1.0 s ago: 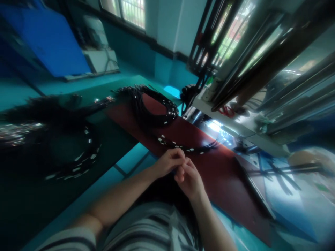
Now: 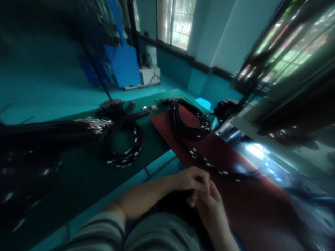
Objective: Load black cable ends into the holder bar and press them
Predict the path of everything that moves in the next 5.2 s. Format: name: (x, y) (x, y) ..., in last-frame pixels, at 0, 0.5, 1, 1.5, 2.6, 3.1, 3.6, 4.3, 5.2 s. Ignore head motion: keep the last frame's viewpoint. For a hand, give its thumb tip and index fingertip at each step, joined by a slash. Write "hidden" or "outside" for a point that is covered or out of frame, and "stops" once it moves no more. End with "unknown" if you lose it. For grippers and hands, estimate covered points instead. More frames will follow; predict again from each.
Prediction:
black cable bundle with bare metal ends: (135, 116) (135, 116) (135, 116) (135, 116) hidden (125, 109) (207, 162) (281, 245) (298, 189)
left hand: (210, 189)/(205, 188) (207, 177)/(201, 180) (188, 157)/(186, 158) (134, 121)/(125, 113) unknown
right hand: (199, 189)/(202, 189) (207, 184)/(207, 181) (208, 189)/(207, 191) (227, 193)/(225, 192) (225, 195)/(223, 196) (227, 194)/(223, 197) outside/(247, 198) outside outside

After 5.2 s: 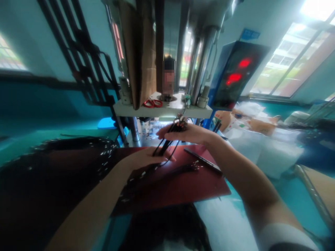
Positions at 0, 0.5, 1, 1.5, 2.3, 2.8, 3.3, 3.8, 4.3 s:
black cable bundle with bare metal ends: (165, 145) (191, 163) (197, 166) (191, 173) (190, 169) stops
dark metal holder bar: (203, 160) (203, 160) (203, 160) (203, 160) (206, 164) (199, 163) (199, 162) (197, 161) (195, 160)
left hand: (168, 158)/(172, 157) (196, 168)/(194, 174) (209, 165)/(207, 168) (203, 165)/(200, 169) (198, 171)/(194, 172) (199, 173)/(196, 175) (197, 167)/(196, 173) (198, 172)/(196, 174) (197, 172)/(194, 173)
right hand: (165, 137)/(158, 136) (202, 140)/(194, 132) (201, 148)/(194, 147) (193, 154)/(190, 149) (206, 171)/(208, 175) (202, 164)/(198, 170) (201, 164)/(197, 170) (200, 166)/(198, 159) (199, 166)/(196, 160)

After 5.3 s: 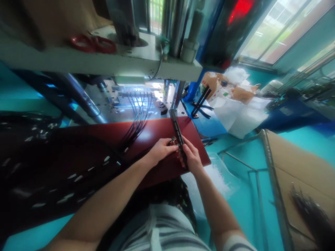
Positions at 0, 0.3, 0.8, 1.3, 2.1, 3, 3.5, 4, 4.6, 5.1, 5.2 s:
black cable bundle with bare metal ends: (170, 146) (167, 146) (160, 146) (163, 150) (163, 150) (161, 147) (164, 151) (166, 152) (162, 151) stops
left hand: (180, 146)/(175, 149) (179, 147)/(174, 150) (170, 132)/(168, 137) (177, 146)/(172, 148) (175, 146)/(172, 149) (171, 134)/(169, 138) (173, 138)/(170, 142) (173, 139)/(172, 141) (172, 136)/(168, 143) (168, 133)/(164, 137) (170, 135)/(165, 139)

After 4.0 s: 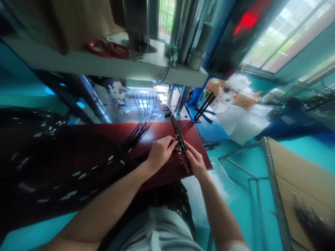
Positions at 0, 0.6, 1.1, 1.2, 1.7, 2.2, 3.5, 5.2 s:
black cable bundle with bare metal ends: (169, 155) (167, 153) (166, 153) (165, 154) (164, 153) (163, 154) (160, 145) (177, 147)
black cable bundle with molded ends: (126, 146) (126, 146) (126, 146) (126, 146) (126, 146) (126, 146) (126, 146) (140, 118)
dark metal holder bar: (181, 142) (177, 142) (179, 141) (179, 141) (179, 141) (179, 144) (181, 134) (187, 141)
left hand: (176, 142)/(175, 144) (175, 139)/(171, 146) (172, 136)/(168, 140) (173, 138)/(169, 142) (168, 132)/(169, 135) (167, 136)/(162, 142) (157, 123)/(160, 120) (149, 102)/(157, 105)
right hand: (186, 151)/(183, 141) (183, 152)/(180, 142) (185, 152)/(182, 141) (185, 152)/(182, 142) (184, 152)/(181, 142) (184, 152)/(181, 143) (187, 143)/(188, 141) unknown

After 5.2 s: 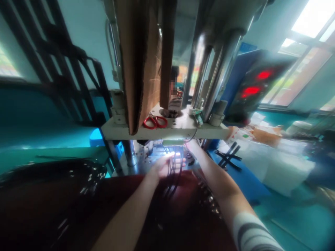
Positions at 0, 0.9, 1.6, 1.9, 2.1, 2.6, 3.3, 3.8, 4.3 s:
black cable bundle with molded ends: (170, 174) (246, 250) outside outside outside (201, 240) (35, 134) (6, 165) outside
dark metal holder bar: hidden (240, 172) (228, 189) (215, 185) stops
translucent plastic runner: hidden (240, 185) (240, 181) (261, 193) (291, 200) hidden hidden hidden hidden
left hand: (175, 154)/(182, 155) (237, 240)/outside (237, 245)/outside outside outside (190, 189)/(190, 191) (4, 117)/(23, 122) unknown

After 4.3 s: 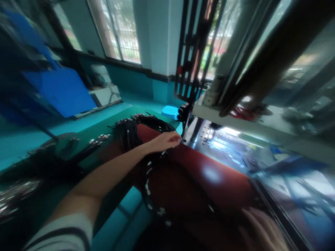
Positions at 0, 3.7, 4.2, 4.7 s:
black cable bundle with bare metal ends: hidden (226, 150) (229, 150) (236, 153)
left hand: (179, 142)/(182, 140) (223, 153)/(228, 146) (230, 151)/(231, 145) (237, 152)/(234, 145)
right hand: (247, 230)/(244, 208) (242, 146)/(239, 146) unknown

